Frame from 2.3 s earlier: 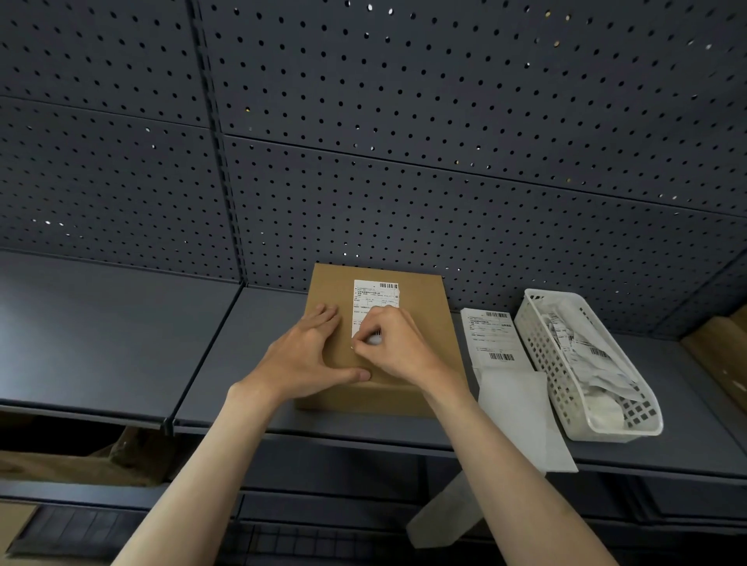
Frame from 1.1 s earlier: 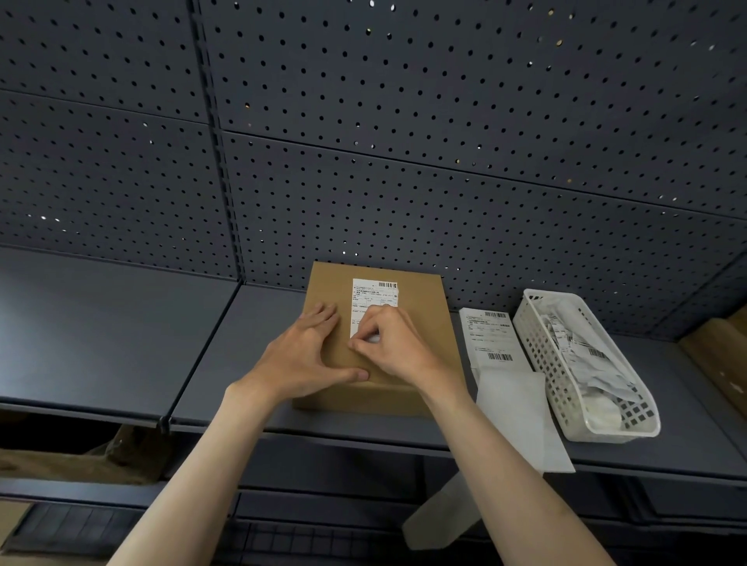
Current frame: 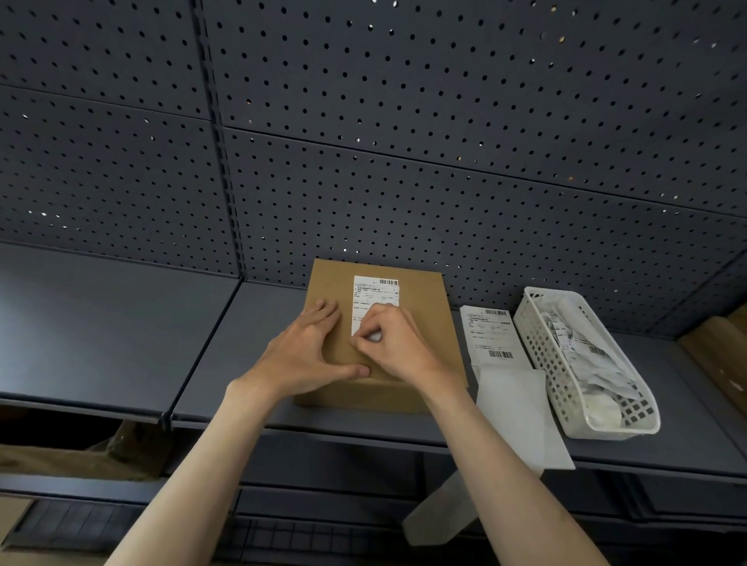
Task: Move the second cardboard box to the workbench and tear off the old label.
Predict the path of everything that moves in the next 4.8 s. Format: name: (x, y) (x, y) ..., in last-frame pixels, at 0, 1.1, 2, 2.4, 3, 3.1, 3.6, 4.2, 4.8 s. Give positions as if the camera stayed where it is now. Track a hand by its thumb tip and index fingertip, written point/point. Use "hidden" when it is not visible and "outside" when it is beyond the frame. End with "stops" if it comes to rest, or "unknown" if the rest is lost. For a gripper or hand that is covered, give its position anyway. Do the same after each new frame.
right hand: (354, 337)/(354, 341) (364, 351)/(358, 332) (356, 340)/(356, 340) (361, 336)/(360, 341) (363, 342)/(362, 341) (363, 338)/(364, 341) (357, 332)/(359, 340) (377, 320)/(372, 329) (403, 302)/(398, 311)

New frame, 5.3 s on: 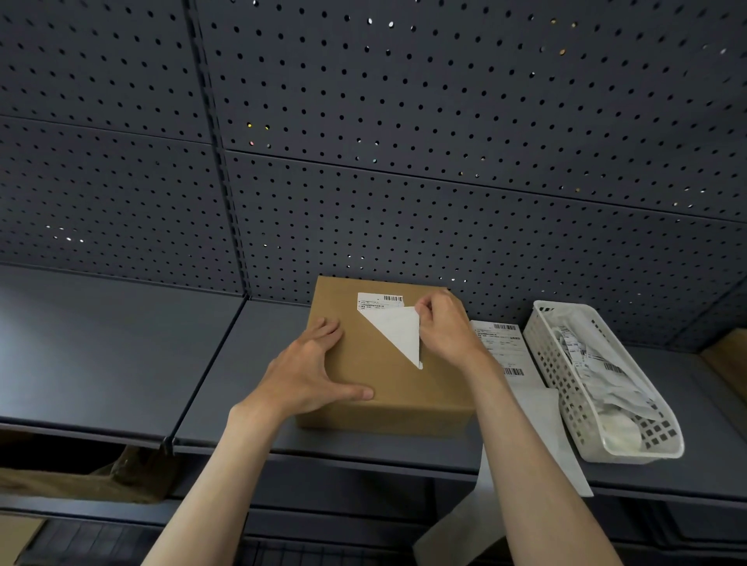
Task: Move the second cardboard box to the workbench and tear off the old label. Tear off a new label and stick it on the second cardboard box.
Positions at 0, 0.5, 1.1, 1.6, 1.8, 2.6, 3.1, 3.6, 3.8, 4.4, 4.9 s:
torn white shipping label: (394, 323) (408, 320) (420, 311) (431, 308) (434, 311) (630, 313) (598, 350) (595, 357) (596, 351) (600, 368) (600, 368)
strip of labels on backing paper: (535, 408) (535, 408) (535, 408) (535, 408) (535, 408) (535, 408) (535, 408) (535, 408) (535, 408) (535, 408) (542, 429)
left hand: (375, 394)/(338, 319) (381, 395)/(345, 319) (384, 397)/(348, 320) (383, 396)/(348, 320) (382, 396)/(349, 320) (382, 395)/(349, 320) (384, 395)/(352, 320) (376, 362)/(351, 321) (374, 357)/(353, 327) (372, 356)/(352, 329) (408, 361)/(388, 337)
right hand: (429, 307)/(428, 319) (442, 296)/(435, 306) (463, 289)/(453, 294) (478, 288)/(467, 291) (483, 295)/(471, 295) (654, 322)/(649, 323) (604, 377)/(603, 378) (608, 368)/(603, 358) (604, 371)/(607, 354) (519, 399)/(513, 366) (545, 414)/(530, 401)

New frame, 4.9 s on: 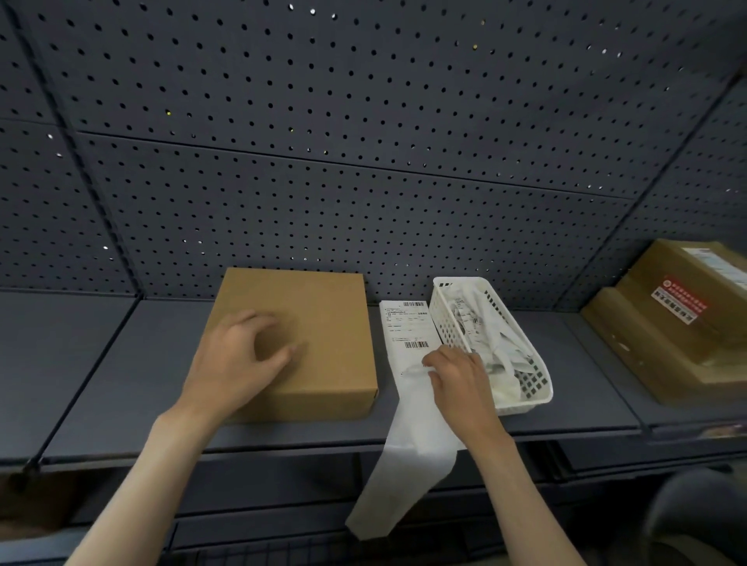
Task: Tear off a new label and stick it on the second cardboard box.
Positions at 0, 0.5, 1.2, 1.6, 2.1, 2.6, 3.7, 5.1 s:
intact white shipping label: hidden (431, 382) (474, 437) (461, 435) (456, 438) (465, 446) (552, 331) (340, 320)
strip of labels on backing paper: (418, 391) (434, 403) (449, 412) (446, 411) (444, 409) (440, 406) (443, 430) (426, 383)
left hand: (299, 343)/(283, 322) (434, 419)/(426, 410) (469, 461)/(449, 450) (455, 445)/(449, 459) (451, 449)/(467, 460) (442, 457)/(440, 468) (408, 497)/(418, 505) (308, 311)/(314, 315)
right hand: (442, 380)/(427, 369) (472, 402)/(464, 399) (477, 458)/(471, 452) (469, 462)/(461, 444) (458, 441)/(459, 432) (479, 420)/(475, 425) (607, 288)/(603, 289) (376, 323)/(378, 318)

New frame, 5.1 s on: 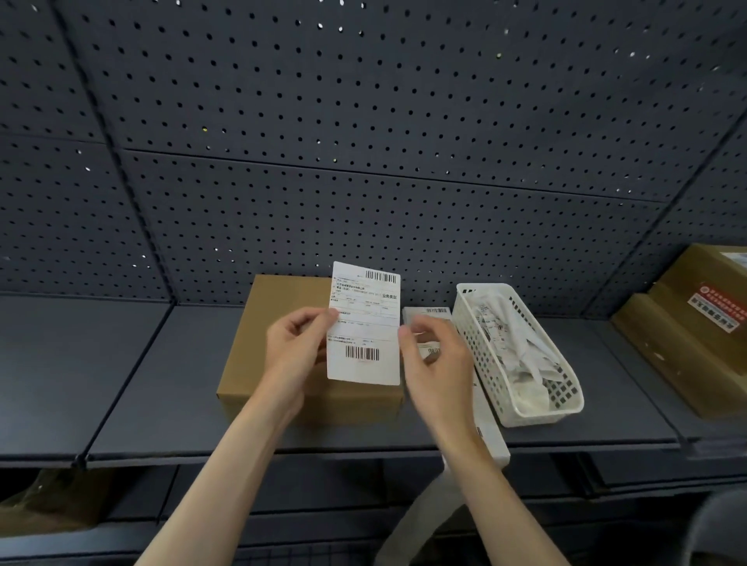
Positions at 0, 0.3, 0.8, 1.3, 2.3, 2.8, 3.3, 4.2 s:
intact white shipping label: (364, 324) (335, 316) (316, 309) (318, 318) (317, 321) (317, 322) (316, 324) (307, 318)
left hand: (333, 315)/(339, 320) (302, 307)/(312, 314) (281, 297)/(285, 317) (282, 300)/(280, 321) (287, 304)/(281, 322) (289, 304)/(275, 321) (306, 304)/(314, 283) (302, 339)/(309, 309)
right hand: (401, 328)/(402, 323) (369, 313)/(364, 314) (344, 306)/(344, 307) (341, 310)/(342, 319) (345, 315)/(347, 324) (348, 308)/(353, 312) (322, 301)/(318, 286) (320, 340)/(311, 318)

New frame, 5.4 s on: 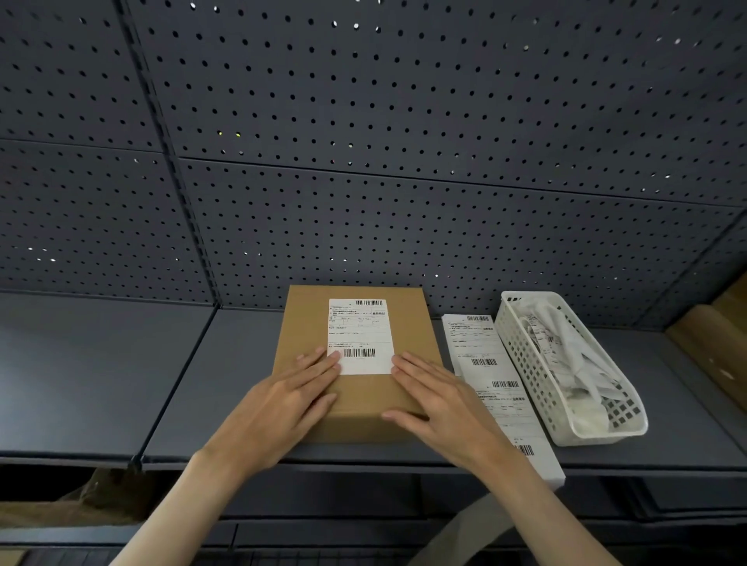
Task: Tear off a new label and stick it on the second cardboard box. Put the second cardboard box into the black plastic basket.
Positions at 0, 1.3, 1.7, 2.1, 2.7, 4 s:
brown cardboard box: (357, 361) (360, 360) (344, 351) (237, 382) outside outside
intact white shipping label: (360, 336) (362, 336) (345, 327) (230, 357) outside outside
left hand: (335, 394)/(342, 357) (305, 340)/(306, 350) (277, 340)/(281, 344) (135, 399)/(156, 399) outside outside
right hand: (384, 408)/(394, 364) (421, 342)/(414, 352) (415, 332)/(404, 340) (318, 343)/(313, 355) outside outside

